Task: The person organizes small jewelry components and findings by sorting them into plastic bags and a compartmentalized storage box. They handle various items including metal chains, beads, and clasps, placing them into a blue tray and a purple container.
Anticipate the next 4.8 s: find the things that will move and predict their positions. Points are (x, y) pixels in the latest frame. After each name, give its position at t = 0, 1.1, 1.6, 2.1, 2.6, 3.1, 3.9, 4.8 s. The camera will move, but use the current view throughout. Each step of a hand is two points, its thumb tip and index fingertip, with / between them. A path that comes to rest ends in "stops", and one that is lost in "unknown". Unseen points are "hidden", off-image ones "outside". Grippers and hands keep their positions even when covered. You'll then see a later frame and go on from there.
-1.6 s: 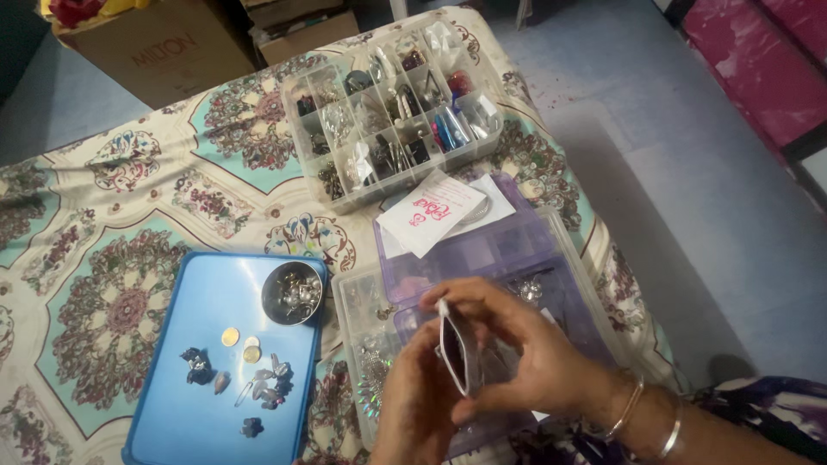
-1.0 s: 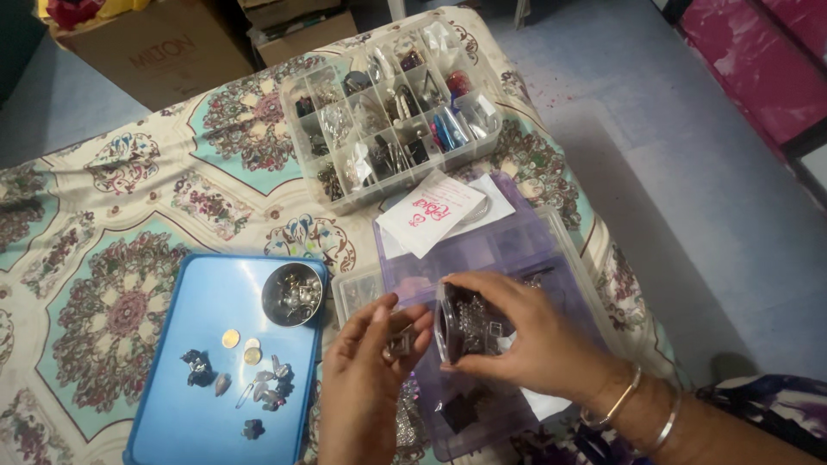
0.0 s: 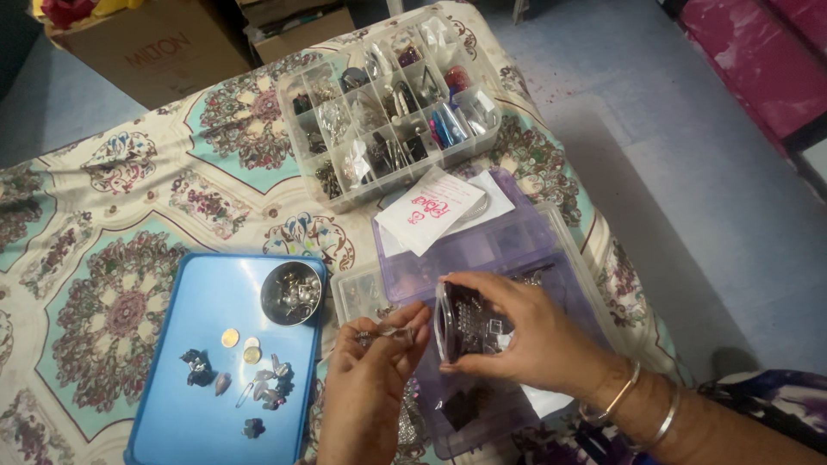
small clear zip bag with dark backing: (470, 322) (468, 327) (470, 333) (475, 348) (467, 356) (467, 353) (475, 327) (471, 332)
left hand: (402, 335)/(379, 324) (437, 340)/(413, 339) (410, 329)/(387, 342) (425, 350)/(436, 352) (463, 355)/(420, 336) (446, 359)/(415, 329) (406, 338)/(402, 337) (438, 349)/(413, 333)
right hand: (454, 373)/(448, 276) (468, 363)/(437, 281) (466, 376)/(434, 286) (471, 396)/(456, 322) (470, 405)/(436, 313) (471, 397)/(436, 315) (471, 371)/(448, 285) (471, 379)/(443, 290)

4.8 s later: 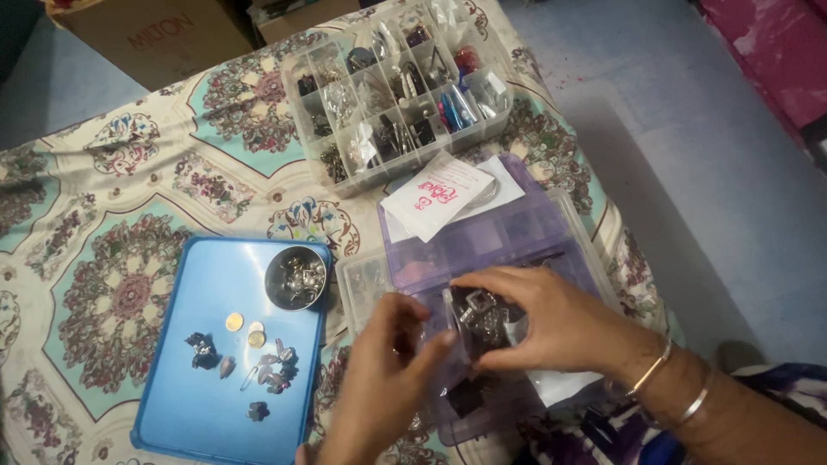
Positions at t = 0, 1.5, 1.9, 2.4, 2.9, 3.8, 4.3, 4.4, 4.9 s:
small clear zip bag with dark backing: (482, 320) (492, 310) (487, 321) (486, 322) (482, 328) (489, 322) (484, 329) (480, 336) (478, 346)
left hand: (447, 337)/(422, 321) (471, 328)/(447, 289) (472, 341)/(446, 289) (462, 329)/(430, 309) (464, 330)/(448, 325) (466, 321)/(460, 331) (461, 334)/(454, 332) (463, 329)/(459, 324) (454, 314)/(445, 313)
right hand: (481, 369)/(453, 277) (492, 356)/(463, 269) (492, 369)/(456, 275) (489, 368)/(457, 276) (478, 385)/(446, 281) (478, 310)/(464, 307) (478, 310)/(465, 314) (474, 319)/(459, 320) (466, 310)/(459, 324)

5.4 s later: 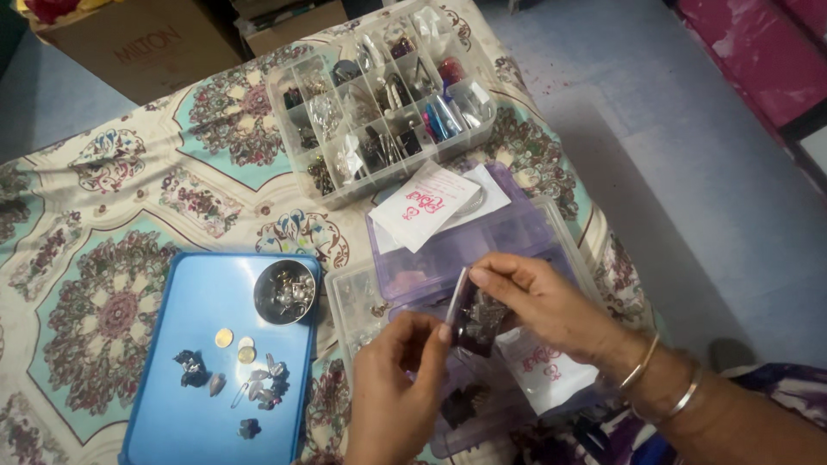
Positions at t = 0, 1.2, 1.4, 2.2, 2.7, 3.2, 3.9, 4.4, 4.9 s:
small clear zip bag with dark backing: (479, 316) (352, 295) (352, 295) (359, 297) stops
white zip bag with pink print: (545, 363) (545, 363) (535, 360) (480, 309) (460, 342) (455, 338) (459, 336) (458, 314) (461, 321)
left hand: (445, 330)/(443, 341) (333, 306)/(327, 310) (335, 300)/(328, 301) (459, 331)/(472, 335) (451, 317)/(454, 341) (449, 316)/(454, 332) (459, 312)/(460, 330) (465, 327)/(467, 320) (453, 325)/(452, 327)
right hand: (476, 279)/(461, 293) (526, 295)/(524, 286) (524, 338)/(505, 304) (512, 276)/(510, 244) (467, 332)/(465, 350) (470, 326)/(451, 335) (473, 327)/(465, 335) (477, 308)/(470, 321) (475, 317)/(472, 320)

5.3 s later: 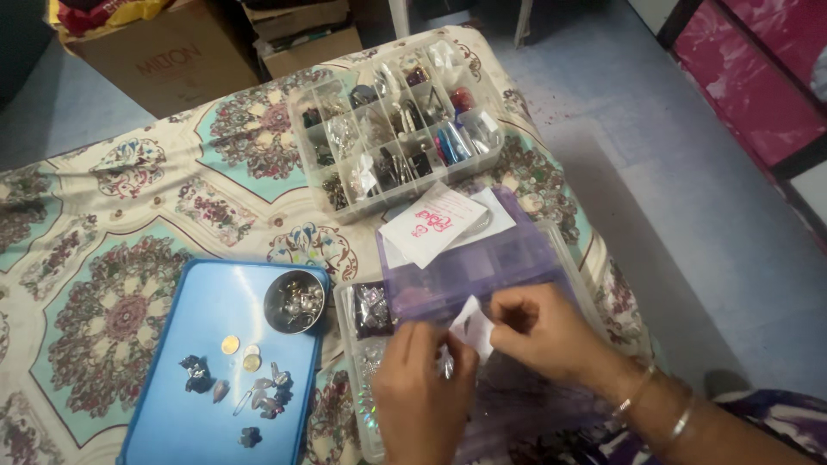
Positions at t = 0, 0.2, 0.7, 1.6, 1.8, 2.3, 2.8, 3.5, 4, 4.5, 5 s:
white zip bag with pink print: (472, 329) (474, 330) (488, 334) (465, 321) (474, 322) (486, 330) (478, 342) (479, 367) (421, 376) (524, 326) (485, 396)
bunch of silver metal charms: hidden hidden hidden hidden hidden hidden hidden hidden hidden (421, 350) (434, 369)
left hand: (452, 336)/(442, 345) (447, 339)/(447, 353) (470, 348)/(456, 355) (463, 340)/(456, 346) (466, 341)/(460, 337) (468, 345)/(458, 335) (408, 309)/(456, 305) (417, 325)/(467, 334) (429, 305)/(467, 298) (374, 313)/(436, 285) (383, 334)/(455, 307)
right hand: (490, 333)/(501, 336) (502, 343)/(517, 342) (516, 353)/(496, 344) (459, 387)/(483, 262) (460, 361)/(462, 277) (468, 345)/(463, 298) (457, 370)/(448, 312) (465, 399)/(447, 334) (429, 353)/(412, 329) (494, 348)/(498, 314) (451, 390)/(432, 355)

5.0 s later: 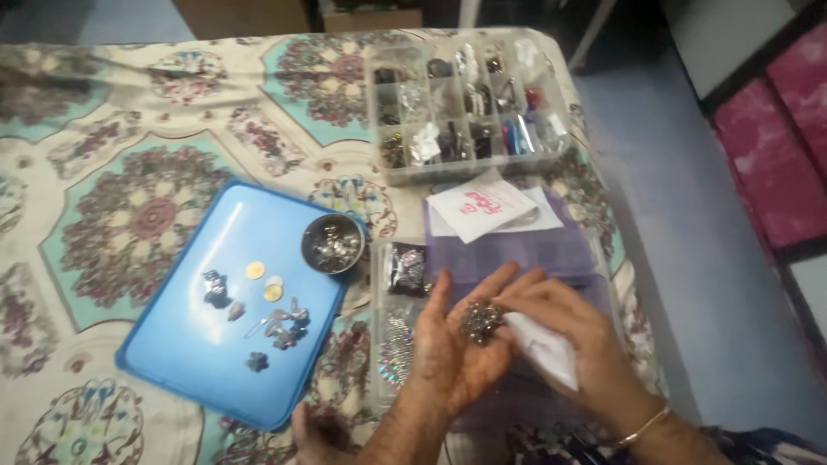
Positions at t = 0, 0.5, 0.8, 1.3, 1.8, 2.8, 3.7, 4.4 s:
white zip bag with pink print: (543, 349) (603, 305) (640, 288) (643, 290) (643, 285) (646, 273) (527, 353) (525, 354)
bunch of silver metal charms: (481, 320) (504, 316) (496, 321) (499, 313) (510, 299) (522, 298) (479, 306) hidden
left hand: (440, 276)/(515, 270) (467, 264)/(535, 269) (460, 268)/(529, 277) (444, 262)/(516, 273) (435, 256)/(512, 267) (437, 260)/(530, 260) (435, 277)/(481, 280) (476, 315)/(520, 308)
right hand: (507, 336)/(498, 300) (554, 296)/(542, 296) (608, 264)/(582, 266) (600, 271)/(580, 279) (601, 273)/(583, 275) (603, 290)/(604, 225) (502, 353)/(511, 306) (500, 351)/(505, 309)

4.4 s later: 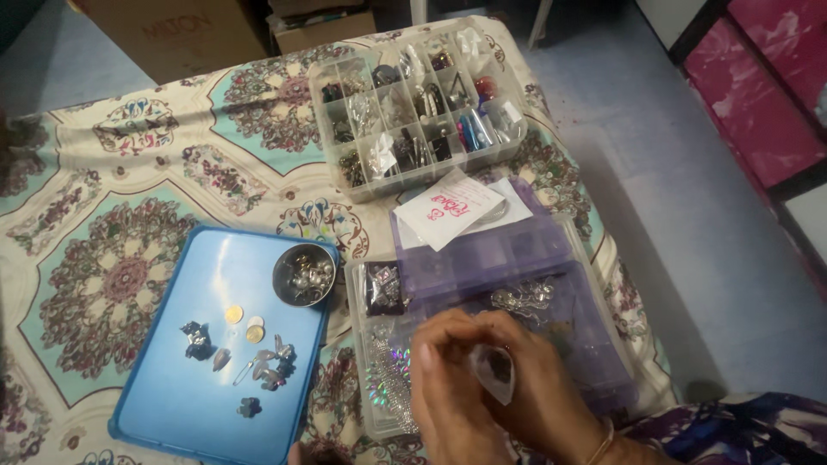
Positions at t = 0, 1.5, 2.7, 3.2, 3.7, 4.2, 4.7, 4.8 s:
white zip bag with pink print: (492, 372) (494, 318) (384, 318) (375, 322) stops
clear packet of geometric silver frames: hidden hidden (487, 341) (497, 339) (501, 342) (503, 348) (502, 352) (504, 354)
left hand: (423, 349)/(471, 330) (482, 311)/(481, 321) (371, 306)/(352, 299) (467, 327)/(477, 298) (480, 322)/(482, 292) (479, 323)/(480, 305) (479, 323)/(477, 300) (477, 323)/(476, 308)
right hand: (468, 372)/(465, 328) (517, 295)/(502, 297) (560, 300)/(555, 293) (504, 317)/(511, 303) (513, 321)/(520, 309) (519, 330)/(516, 317) (519, 340)/(514, 321) (520, 343)/(514, 325)

